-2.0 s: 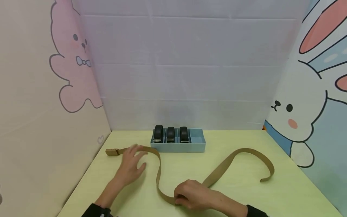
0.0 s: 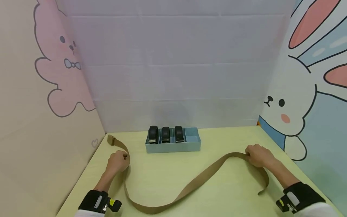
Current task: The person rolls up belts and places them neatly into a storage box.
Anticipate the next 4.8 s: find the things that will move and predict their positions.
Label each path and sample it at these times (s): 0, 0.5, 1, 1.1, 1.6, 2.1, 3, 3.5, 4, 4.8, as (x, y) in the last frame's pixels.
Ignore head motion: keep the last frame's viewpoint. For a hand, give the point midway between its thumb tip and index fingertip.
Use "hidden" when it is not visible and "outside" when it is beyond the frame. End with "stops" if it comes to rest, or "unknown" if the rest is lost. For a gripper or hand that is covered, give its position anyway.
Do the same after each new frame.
tan canvas belt: (182, 195) (179, 197) (185, 190) (184, 188) (166, 208) (167, 205) (144, 207) (179, 214) (182, 212) (191, 206)
left hand: (126, 161) (141, 166) (175, 200) (172, 199) (155, 207) (158, 207) outside (177, 193) (179, 198) (185, 214)
right hand: (246, 159) (243, 158) (258, 175) (254, 176) (247, 148) (243, 156) (192, 178) (189, 185) (189, 188) (196, 176)

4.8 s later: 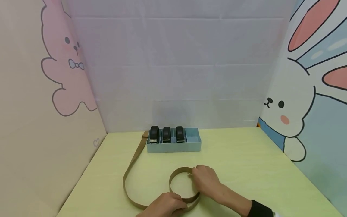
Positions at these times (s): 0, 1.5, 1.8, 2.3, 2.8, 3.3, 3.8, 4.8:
tan canvas belt: (191, 205) (190, 213) (196, 213) (189, 210) (179, 216) (193, 214) (179, 215) (198, 203)
left hand: (185, 212) (186, 198) (187, 206) outside (148, 195) (127, 159) (107, 174) (169, 158)
right hand: (196, 175) (197, 180) (196, 179) (202, 178) (205, 179) (202, 178) (202, 178) (197, 184)

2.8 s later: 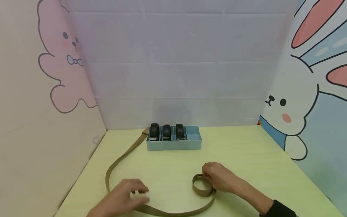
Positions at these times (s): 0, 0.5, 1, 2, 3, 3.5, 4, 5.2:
tan canvas belt: (179, 215) (193, 212) (179, 213) (198, 202) (193, 197) (169, 210) (168, 208) (173, 204)
left hand: (148, 194) (126, 156) (107, 172) (169, 156) (146, 201) (164, 171) (165, 178) (168, 182)
right hand: (205, 177) (202, 176) (202, 176) (197, 183) (194, 180) (190, 184) (188, 181) (179, 183)

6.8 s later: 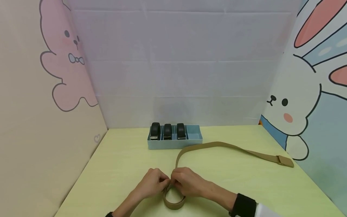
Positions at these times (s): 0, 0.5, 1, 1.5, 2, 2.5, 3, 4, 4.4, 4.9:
tan canvas belt: (171, 204) (172, 181) (163, 178) (163, 178) (166, 174) (170, 167) (176, 169) (182, 172) (180, 191) (181, 192)
left hand: (170, 184) (166, 187) (157, 184) (156, 184) (160, 181) (162, 172) (165, 172) (171, 174) (174, 176) (172, 177)
right hand: (173, 184) (186, 176) unknown

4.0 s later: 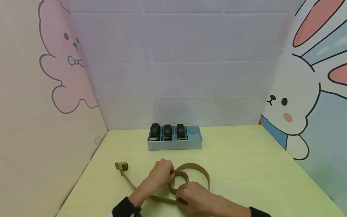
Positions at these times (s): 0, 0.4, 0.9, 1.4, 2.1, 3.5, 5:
tan canvas belt: (182, 173) (180, 192) (181, 193) (186, 195) (183, 206) (184, 206) (180, 203)
left hand: (171, 175) (175, 177) (173, 178) (128, 183) (173, 166) (177, 170) (172, 178)
right hand: (179, 203) (181, 172) (182, 177) (186, 178) (182, 186) (184, 187) (182, 183)

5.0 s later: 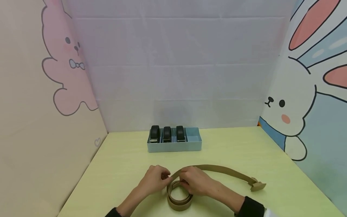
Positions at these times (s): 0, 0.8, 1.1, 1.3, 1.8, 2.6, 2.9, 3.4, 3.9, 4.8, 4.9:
tan canvas belt: (179, 204) (182, 204) (181, 204) (180, 205) (175, 206) (176, 179) (174, 173) (176, 170) (180, 170) (176, 187) (175, 188)
left hand: (172, 179) (167, 192) (161, 189) (163, 186) (174, 183) (168, 178) (164, 172) (166, 170) (166, 172) (169, 172) (169, 173)
right hand: (181, 184) (185, 185) (185, 185) (183, 188) (176, 187) (207, 170) (231, 167) (213, 183) (172, 197) (188, 188) (185, 190)

